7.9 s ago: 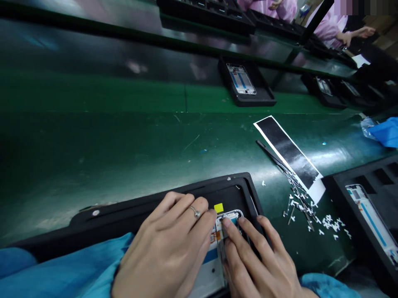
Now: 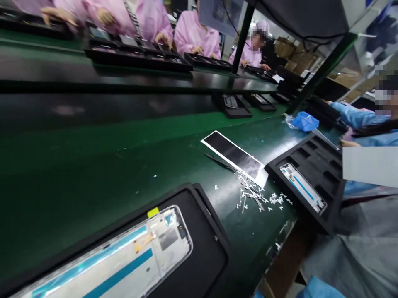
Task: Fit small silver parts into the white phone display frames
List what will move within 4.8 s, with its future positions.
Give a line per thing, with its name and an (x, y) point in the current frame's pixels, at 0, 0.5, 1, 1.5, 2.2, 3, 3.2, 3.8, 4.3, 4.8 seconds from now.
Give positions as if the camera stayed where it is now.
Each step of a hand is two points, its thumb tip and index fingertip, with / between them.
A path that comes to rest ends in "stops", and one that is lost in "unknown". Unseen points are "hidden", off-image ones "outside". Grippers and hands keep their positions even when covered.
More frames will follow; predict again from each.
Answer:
small silver flex strip: hidden hidden hidden (244, 208) (250, 207) (253, 204) (254, 204) (254, 205) (243, 204) (188, 234)

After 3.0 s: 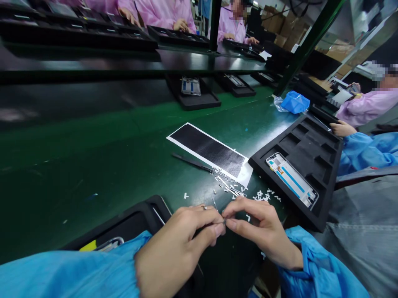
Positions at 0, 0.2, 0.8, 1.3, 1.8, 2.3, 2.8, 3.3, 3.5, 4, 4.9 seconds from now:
small silver flex strip: (224, 221) (226, 219) (224, 224) (200, 233) hidden outside (63, 268) (72, 264) (71, 262) (70, 262) hidden
left hand: (225, 220)/(219, 248) (222, 222)/(224, 234) (217, 223)/(224, 240) (193, 235)/(191, 255) unknown
right hand: (228, 223)/(223, 224) (229, 220)/(228, 229) (230, 225)/(231, 235) (256, 207)/(258, 217) unknown

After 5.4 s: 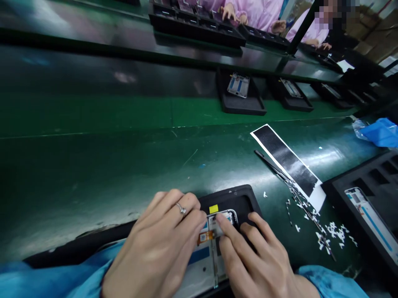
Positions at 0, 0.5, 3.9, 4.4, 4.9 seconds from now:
black foam tray: (241, 91) (241, 91) hidden hidden (275, 268)
white phone display frame: (238, 86) (238, 86) hidden hidden (265, 270)
right hand: (234, 254)/(220, 246) (226, 253)/(213, 248) (341, 247)/(326, 238) (338, 253)/(324, 253) (320, 222)/(314, 231)

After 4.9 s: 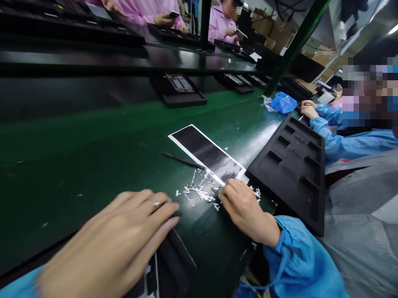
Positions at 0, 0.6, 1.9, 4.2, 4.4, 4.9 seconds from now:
white phone display frame: (148, 281) hidden hidden outside outside outside
small silver flex strip: hidden (214, 185) (208, 208) (27, 283) (33, 291) (77, 262)
right hand: (222, 195)/(221, 205) (218, 185)/(217, 195) (252, 198)/(254, 212) outside outside outside

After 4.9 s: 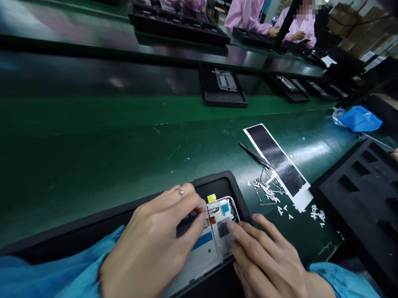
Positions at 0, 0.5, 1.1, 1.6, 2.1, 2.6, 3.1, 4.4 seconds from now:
left hand: (208, 206)/(207, 220) (205, 206)/(206, 216) (199, 200)/(205, 211) (204, 215)/(207, 211) (193, 204)/(207, 209) (193, 218)/(209, 207) (193, 224)/(213, 213) (190, 195)/(190, 213)
right hand: (245, 259)/(228, 251) (235, 241)/(220, 228) (231, 240)/(218, 229) (234, 236)/(221, 235) (227, 234)/(216, 229) (226, 236)/(217, 233) (227, 240)/(215, 231) (220, 241)/(207, 231)

